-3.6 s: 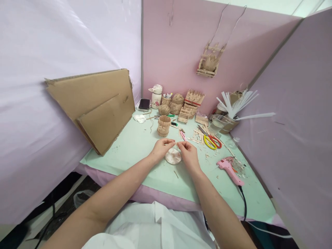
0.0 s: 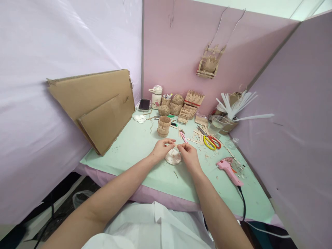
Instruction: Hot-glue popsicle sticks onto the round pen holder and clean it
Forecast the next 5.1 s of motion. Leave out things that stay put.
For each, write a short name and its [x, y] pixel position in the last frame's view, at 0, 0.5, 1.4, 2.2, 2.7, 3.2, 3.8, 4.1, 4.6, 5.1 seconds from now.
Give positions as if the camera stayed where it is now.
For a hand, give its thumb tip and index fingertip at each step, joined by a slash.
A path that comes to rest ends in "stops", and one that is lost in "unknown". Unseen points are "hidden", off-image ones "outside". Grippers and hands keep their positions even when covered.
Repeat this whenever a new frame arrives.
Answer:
small wooden stick piece: [176, 145] [177, 145] [176, 145] [185, 132] [186, 134] [193, 143] [190, 155] [189, 156] [191, 155] hidden
left hand: [175, 145]/[175, 146] [176, 145]/[176, 147] [175, 144]/[175, 146] [165, 139]/[159, 133] unknown
right hand: [178, 145]/[178, 149] [178, 146]/[179, 149] [178, 145]/[179, 149] [186, 130]/[186, 133] [188, 134]/[187, 137] [195, 144]/[196, 148] [194, 155]/[193, 158] [192, 156]/[193, 159] [194, 154]/[194, 157] [200, 150]/[198, 155]

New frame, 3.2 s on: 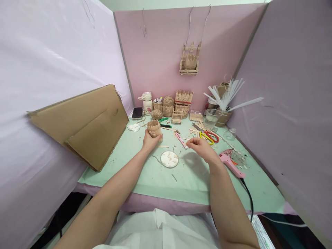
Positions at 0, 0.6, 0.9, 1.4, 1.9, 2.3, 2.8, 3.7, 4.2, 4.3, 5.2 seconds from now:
pink hot glue gun: [227, 161] [227, 161] [227, 161] [227, 161] [227, 161] [227, 161] [225, 158] [195, 152] [188, 151] stops
round popsicle-stick pen holder: [154, 130] [156, 131] [155, 130] [158, 132] [158, 132] [158, 132] [158, 131] [165, 137] stops
small wooden stick piece: [185, 143] [186, 156] [185, 157] [186, 156] hidden hidden hidden hidden hidden hidden hidden
left hand: [161, 135]/[153, 130] [161, 134]/[155, 127] [161, 134]/[153, 127] [162, 134]/[157, 128] [161, 134]/[157, 128] [162, 135]/[158, 128] [162, 133]/[159, 128] [166, 142]/[165, 132] [168, 144]/[168, 133] stops
right hand: [187, 144]/[189, 147] [190, 154]/[190, 157] [188, 156]/[190, 159] [189, 154]/[190, 157] [195, 149]/[194, 153] [228, 163]/[240, 160] [224, 160]/[231, 160] [193, 156]/[186, 152] [188, 156]/[182, 152] stops

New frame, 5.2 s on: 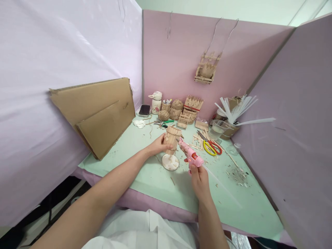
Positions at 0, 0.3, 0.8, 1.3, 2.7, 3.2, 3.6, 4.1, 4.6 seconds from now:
pink hot glue gun: [193, 157] [193, 157] [193, 157] [193, 157] [226, 166] [230, 176] stops
right hand: [192, 162]/[187, 156] [192, 162]/[186, 157] [192, 162]/[187, 157] [192, 162]/[187, 157] [224, 168]/[224, 168] [202, 163]/[202, 161] [189, 163]/[188, 163] [188, 163]/[185, 162] [192, 158]/[187, 159]

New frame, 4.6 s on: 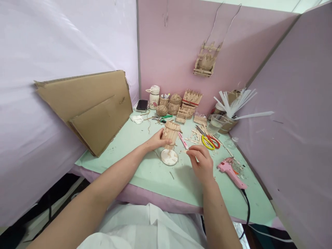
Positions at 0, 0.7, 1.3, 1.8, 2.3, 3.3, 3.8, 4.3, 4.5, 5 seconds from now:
round popsicle-stick pen holder: [171, 135] [172, 137] [171, 138] [173, 142] stops
small wooden stick piece: [186, 152] [185, 148] [181, 148] [183, 147] [182, 140] [178, 136] [179, 135] [178, 137] stops
left hand: [173, 142]/[171, 131] [171, 138]/[175, 134] [166, 137]/[179, 141] [172, 144]/[180, 138] [175, 145]/[178, 136] [175, 146]/[178, 135] stops
right hand: [190, 153]/[186, 153] [188, 148]/[187, 148] [184, 148]/[184, 147] [185, 146]/[185, 152] [186, 140]/[185, 144] [181, 137]/[181, 139] [183, 136]/[183, 137] [180, 137]/[185, 139] stops

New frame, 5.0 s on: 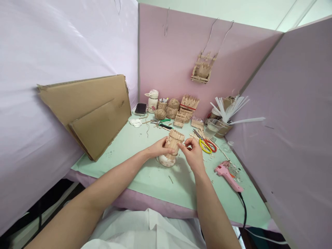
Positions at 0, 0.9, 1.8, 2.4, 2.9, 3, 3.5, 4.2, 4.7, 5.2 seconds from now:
round popsicle-stick pen holder: [174, 144] [173, 141] [167, 134] stops
left hand: [176, 152]/[176, 140] [175, 149]/[176, 138] [171, 141]/[169, 131] [166, 143]/[164, 131] [163, 133]/[159, 123] [161, 132]/[159, 125] [172, 146]/[171, 146] [173, 145]/[172, 147] [174, 144]/[173, 148] [169, 158]/[170, 160]

